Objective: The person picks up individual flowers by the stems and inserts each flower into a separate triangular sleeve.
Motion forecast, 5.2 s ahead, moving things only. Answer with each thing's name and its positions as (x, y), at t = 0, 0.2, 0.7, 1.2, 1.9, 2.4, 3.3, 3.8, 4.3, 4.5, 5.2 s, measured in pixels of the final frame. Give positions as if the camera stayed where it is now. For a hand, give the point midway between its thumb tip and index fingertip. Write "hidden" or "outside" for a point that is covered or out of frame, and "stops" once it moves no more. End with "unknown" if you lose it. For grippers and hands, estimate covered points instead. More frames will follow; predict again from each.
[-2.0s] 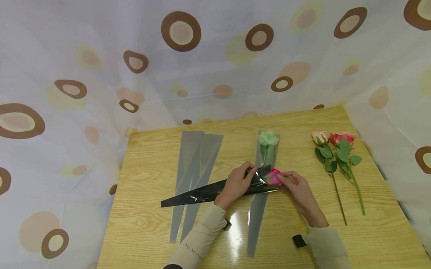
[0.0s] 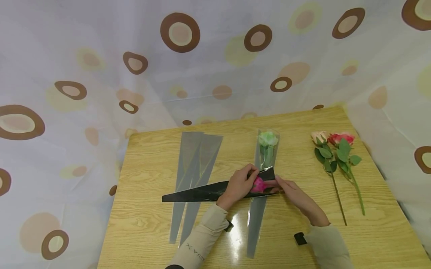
black triangular sleeve: (218, 191) (218, 191) (220, 194) (238, 189) (238, 193) (239, 187) (235, 186) stops
bright pink rose: (258, 185) (258, 185) (254, 179) (254, 166) (250, 149) (240, 142) stops
grey triangular sleeve: (199, 183) (199, 183) (199, 183) (199, 183) (199, 183) (199, 183) (199, 183) (199, 185) (201, 183) (205, 182) (211, 179)
left hand: (262, 170) (262, 170) (256, 162) (249, 153) (245, 170) (241, 165) (225, 165) (210, 166) (212, 169) (213, 167) (225, 169)
right hand: (272, 178) (272, 179) (280, 172) (249, 182) (253, 167) (252, 164) (260, 171) (253, 174) (246, 173) (245, 168) (260, 158)

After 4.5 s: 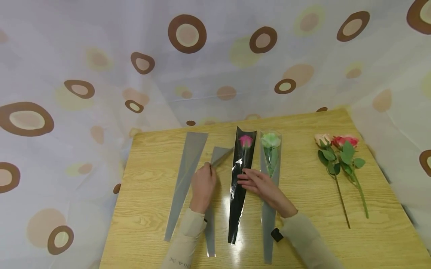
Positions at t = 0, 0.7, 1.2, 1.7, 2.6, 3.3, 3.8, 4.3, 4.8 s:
grey triangular sleeve: (209, 182) (215, 178) (219, 160) (220, 173) (224, 176) (221, 179) stops
left hand: (217, 167) (229, 169) (226, 155) (254, 171) (266, 172) (266, 175) stops
right hand: (249, 169) (263, 159) (270, 163) (270, 169) (270, 173) (269, 173) (272, 179) stops

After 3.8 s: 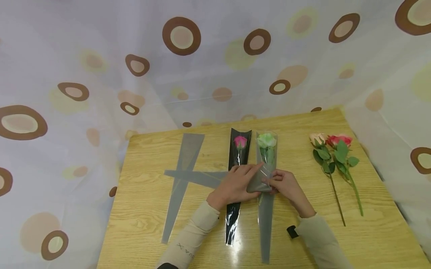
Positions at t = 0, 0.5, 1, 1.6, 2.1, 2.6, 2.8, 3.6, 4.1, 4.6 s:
right hand: (268, 179) (269, 179) (268, 180) (272, 181) (272, 182) (275, 180) (290, 173) (330, 176) (325, 174) unknown

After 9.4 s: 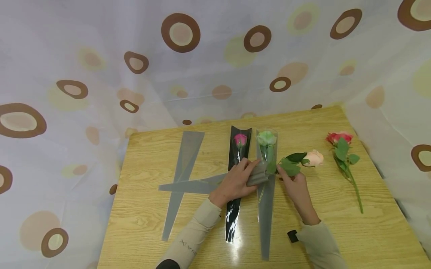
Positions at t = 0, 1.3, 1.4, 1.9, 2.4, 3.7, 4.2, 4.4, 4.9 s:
peach rose with leafy stem: (273, 171) (276, 169) (277, 169) (278, 170) (282, 167) (279, 170) (276, 171) stops
left hand: (262, 171) (263, 172) (263, 172) (264, 171) (264, 173) (262, 178) (261, 176) (261, 177) (263, 180)
right hand: (280, 165) (284, 167) (285, 167) (285, 166) (289, 166) (285, 168) (283, 168) stops

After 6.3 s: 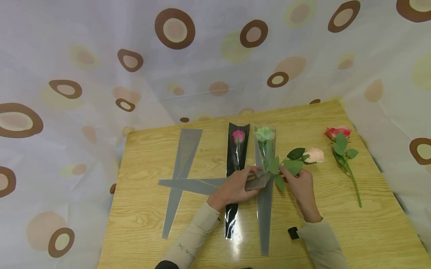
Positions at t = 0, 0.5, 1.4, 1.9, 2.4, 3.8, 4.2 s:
left hand: (262, 179) (262, 175) (261, 172) (260, 172) (270, 175) (270, 176) (263, 174)

